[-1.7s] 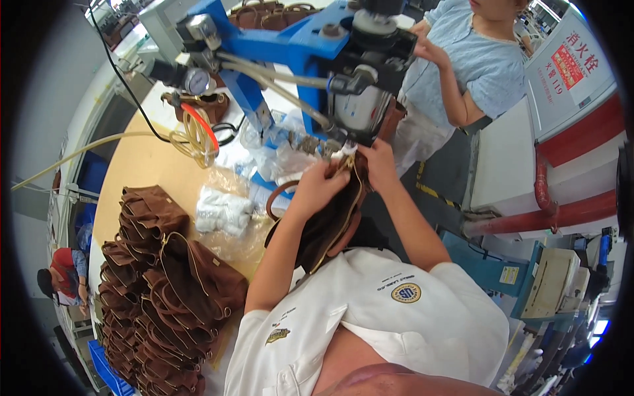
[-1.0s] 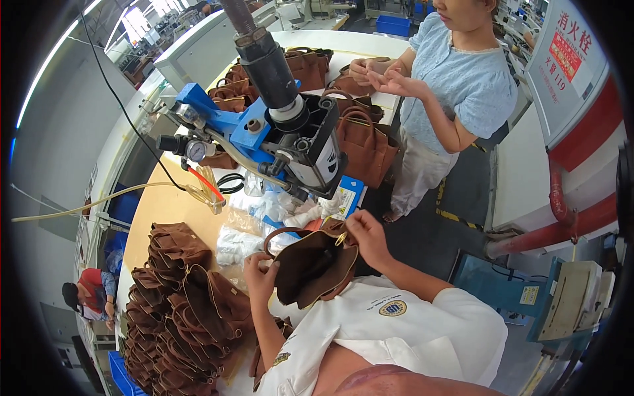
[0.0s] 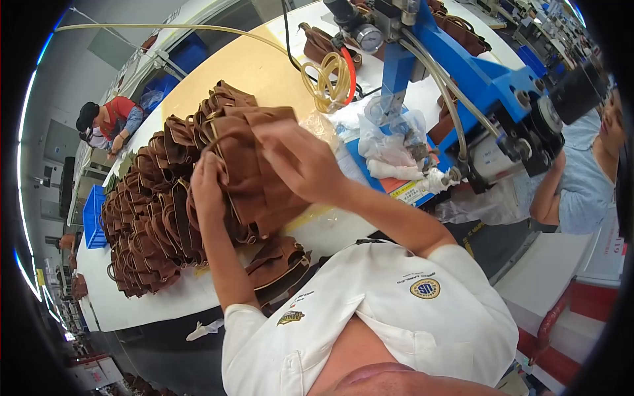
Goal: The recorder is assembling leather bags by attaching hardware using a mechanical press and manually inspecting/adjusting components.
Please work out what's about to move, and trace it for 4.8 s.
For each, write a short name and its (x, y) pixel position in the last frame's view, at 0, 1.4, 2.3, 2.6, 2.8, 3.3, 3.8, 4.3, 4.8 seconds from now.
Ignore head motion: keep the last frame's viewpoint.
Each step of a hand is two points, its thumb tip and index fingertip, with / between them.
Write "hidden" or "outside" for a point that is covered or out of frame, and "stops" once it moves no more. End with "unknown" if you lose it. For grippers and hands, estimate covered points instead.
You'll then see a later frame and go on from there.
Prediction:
brown leather handbag: (260, 173) (251, 193) stops
brown leather handbag: (277, 267) (277, 272) (324, 225) (320, 220) (318, 214) (315, 217) (336, 218) (347, 222) (358, 207)
left hand: (211, 152)/(220, 164) (264, 295)/(250, 272) (306, 210)/(298, 187) (314, 243)/(305, 211) (323, 251)/(317, 214) (284, 214)/(284, 207) (304, 207)/(299, 195) (334, 206)/(337, 204) (357, 192)/(353, 203)
right hand: (273, 153)/(266, 134) (365, 215)/(363, 212) (405, 170)/(412, 160) (418, 151)/(425, 142) (423, 150)/(430, 142) (435, 171)/(439, 165) (441, 167)/(440, 160) (503, 59)/(499, 51) outside

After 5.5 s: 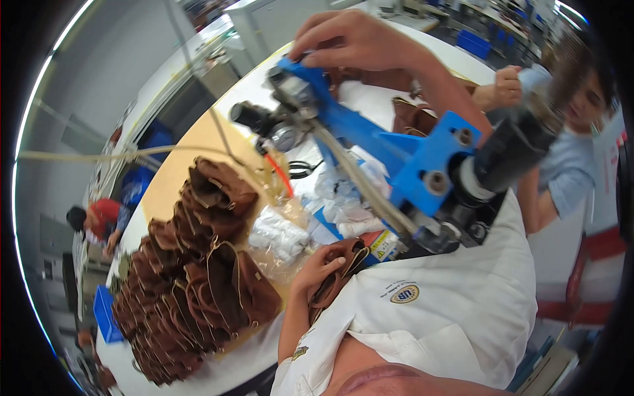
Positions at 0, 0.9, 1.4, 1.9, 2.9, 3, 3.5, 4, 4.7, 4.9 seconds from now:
brown leather handbag: (339, 269) (335, 276) (348, 255) (347, 277) (355, 269) (354, 270) (350, 275) (348, 277) (356, 276) (354, 279)
small gold metal fastener: hidden (497, 237) (491, 239) (486, 241) (387, 242) (387, 243) (384, 248) (379, 251) stops
left hand: (343, 259)/(342, 251) (342, 252)/(337, 247) (361, 243)/(360, 235) (373, 257)/(375, 249) (375, 247)/(377, 242) (377, 249)/(379, 243) (379, 251)/(379, 248) (379, 254)/(379, 250) (375, 251)/(380, 249) (375, 248)/(379, 248)
right hand: (314, 60)/(302, 51) (498, 240)/(524, 237) (452, 254)/(483, 246) (485, 245)/(516, 240) (384, 251)/(384, 246) (387, 250)/(388, 244) (386, 253)/(386, 249) (383, 258)/(382, 251) (380, 264)/(382, 259) (377, 267)/(379, 262)

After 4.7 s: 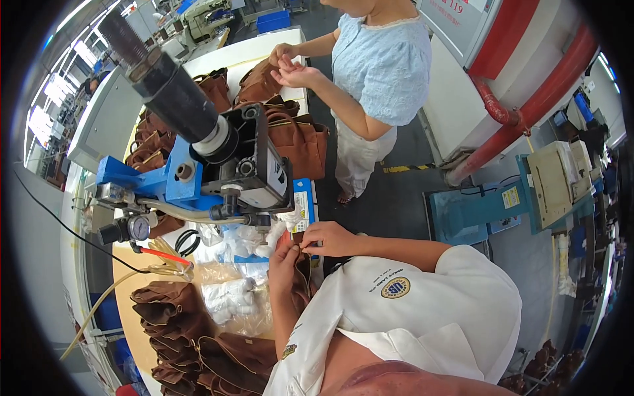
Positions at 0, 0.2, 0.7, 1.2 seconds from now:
left hand: (296, 246)/(300, 242) (293, 245)/(298, 241) (305, 249)/(308, 244) (309, 248)/(304, 245)

